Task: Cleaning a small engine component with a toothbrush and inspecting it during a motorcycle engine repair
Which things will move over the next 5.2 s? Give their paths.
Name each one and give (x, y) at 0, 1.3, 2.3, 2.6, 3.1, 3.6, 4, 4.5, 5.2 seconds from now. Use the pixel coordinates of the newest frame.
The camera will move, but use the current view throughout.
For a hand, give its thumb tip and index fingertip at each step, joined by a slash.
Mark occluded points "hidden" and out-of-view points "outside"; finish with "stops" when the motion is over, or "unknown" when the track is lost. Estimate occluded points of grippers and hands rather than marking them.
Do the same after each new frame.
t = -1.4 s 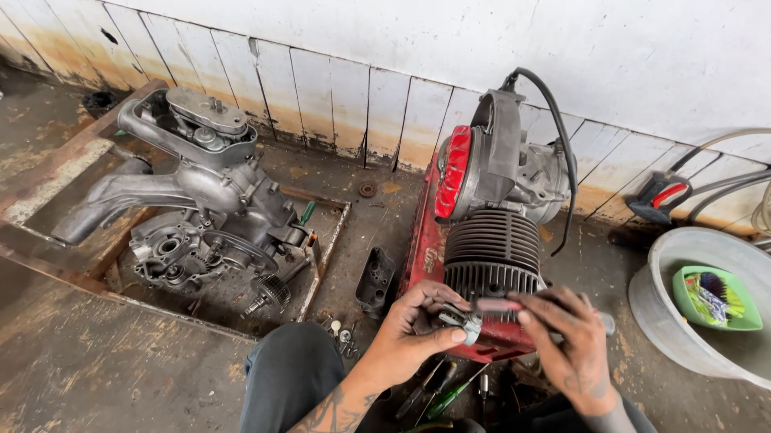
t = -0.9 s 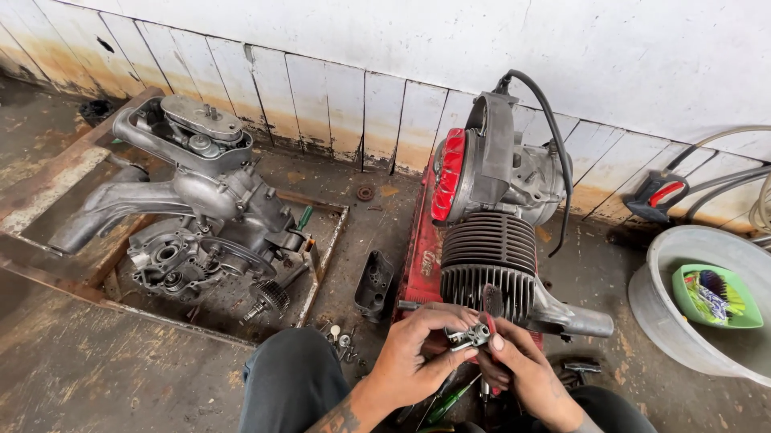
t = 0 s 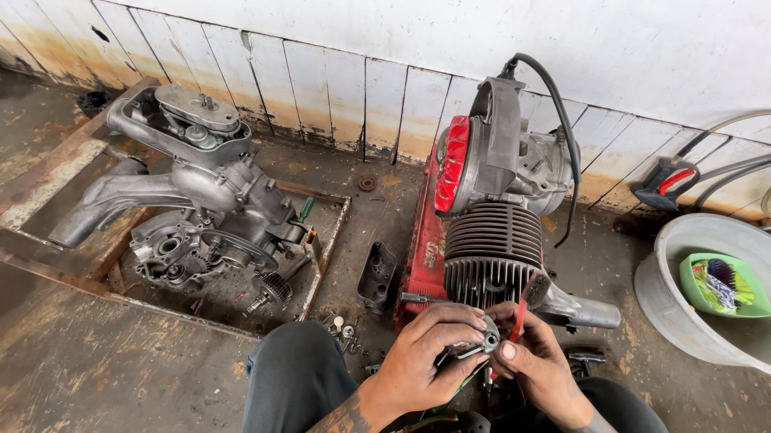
small silver metal engine component: (481, 340) (482, 340) (460, 297) (445, 291) (447, 291) (449, 298) (451, 300) (447, 297) (452, 305)
red toothbrush: (517, 325) (520, 322) (502, 324) (499, 317) (507, 323) (503, 324) (515, 314) (512, 307) (509, 327)
left hand: (483, 357)/(478, 336) (483, 360)/(475, 327) (472, 336)/(454, 272) (454, 324)/(433, 264) (452, 328)/(438, 262) (467, 340)/(439, 276) (467, 338)/(440, 279) (446, 317)/(445, 263) (444, 319)/(461, 274)
right hand: (501, 346)/(485, 315) (501, 348)/(497, 319) (509, 317)/(484, 321) (500, 319)/(490, 315) (510, 320)/(505, 306) (507, 326)/(501, 305) (513, 322)/(509, 304) (511, 316)/(506, 297) (515, 326)/(510, 305)

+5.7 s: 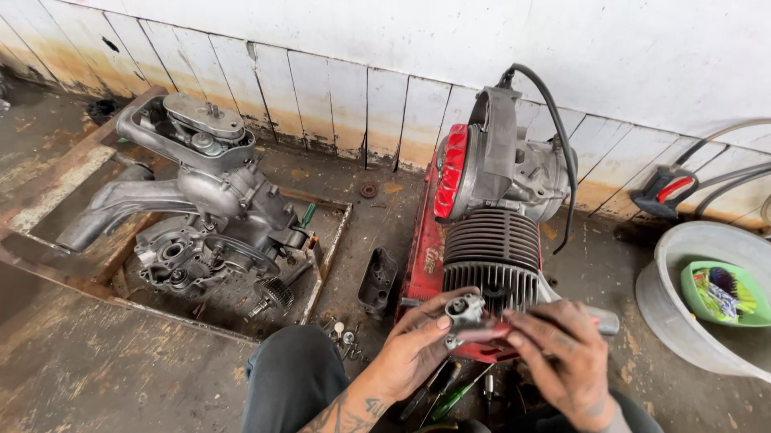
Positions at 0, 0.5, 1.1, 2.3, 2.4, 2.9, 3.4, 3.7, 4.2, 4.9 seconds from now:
small silver metal engine component: (464, 314) (459, 312) (456, 307) (433, 288) (439, 292) (438, 283) (437, 283) (445, 284) (453, 296) (460, 307)
red toothbrush: (506, 330) (522, 321) (511, 326) (504, 320) (513, 317) (510, 323) (504, 316) (511, 309) (516, 314) (522, 310)
left hand: (448, 322)/(473, 291) (447, 321)/(471, 288) (440, 312)/(465, 281) (415, 297)/(442, 264) (420, 301)/(446, 265) (417, 291)/(443, 265) (413, 288)/(448, 270) (422, 290)/(456, 270) (432, 299)/(471, 286) (443, 308)/(467, 288)
right hand: (514, 332)/(513, 311) (519, 329)/(518, 307) (518, 327)/(516, 306) (510, 328)/(508, 319) (515, 326)/(511, 317) (515, 333)/(513, 322) (512, 325)/(512, 307) (520, 316)/(521, 299) (518, 320)/(519, 307) (524, 317)/(524, 296)

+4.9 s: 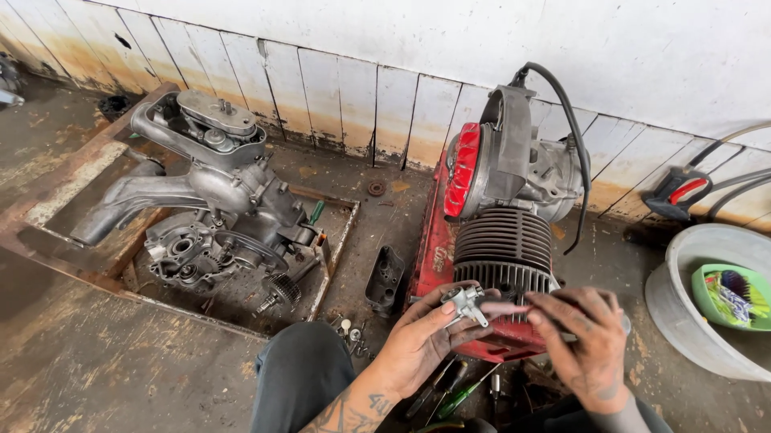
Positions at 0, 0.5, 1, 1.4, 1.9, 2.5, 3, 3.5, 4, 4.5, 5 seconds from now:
small silver metal engine component: (466, 306) (462, 308) (462, 315) (465, 323) (473, 330) (468, 328) (472, 325) (475, 330) (473, 329) (471, 333) (466, 316)
left hand: (449, 307)/(473, 287) (463, 324)/(475, 287) (474, 338)/(477, 290) (479, 342)/(473, 292) (481, 349)/(467, 293) (474, 348)/(468, 289) (469, 345)/(475, 289) (473, 351)/(469, 301) (473, 348)/(469, 304) (479, 352)/(468, 312) (467, 338)/(468, 302)

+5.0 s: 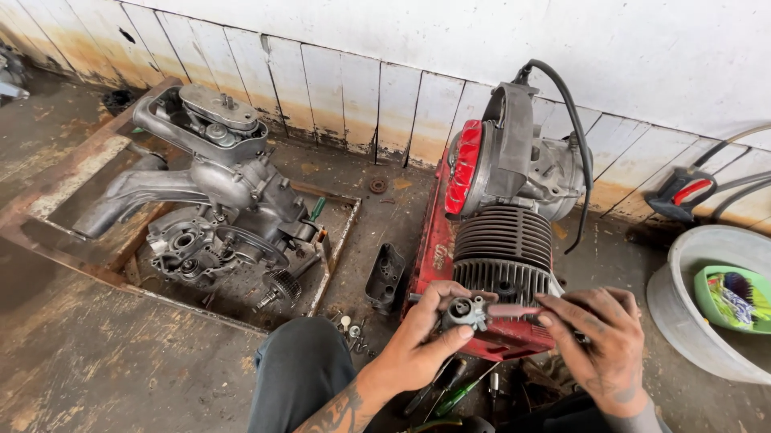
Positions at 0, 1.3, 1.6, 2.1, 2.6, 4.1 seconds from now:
red toothbrush: (535, 312) (523, 323) (526, 316) (529, 315) (528, 312) (518, 310)
left hand: (466, 335)/(467, 299) (445, 316)/(464, 291) (442, 314)/(462, 291) (441, 318)/(462, 294) (444, 316)/(463, 292) (460, 322)/(453, 295)

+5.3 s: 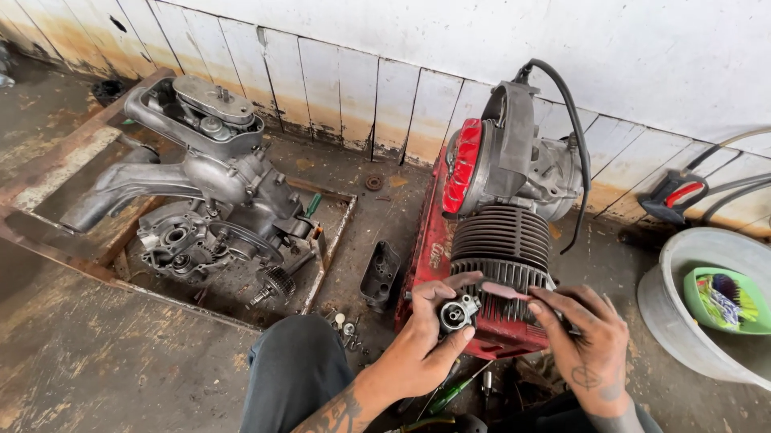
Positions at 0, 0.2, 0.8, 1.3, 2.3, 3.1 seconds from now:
left hand: (468, 335)/(454, 300) (466, 332)/(449, 298) (464, 329)/(443, 292) (461, 339)/(441, 287) (443, 345)/(447, 288) (457, 342)/(456, 300)
right hand: (530, 312)/(532, 293) (530, 316)/(531, 297) (531, 319)/(536, 300) (534, 321)/(536, 303) (530, 323)/(544, 309) (529, 318)/(540, 308)

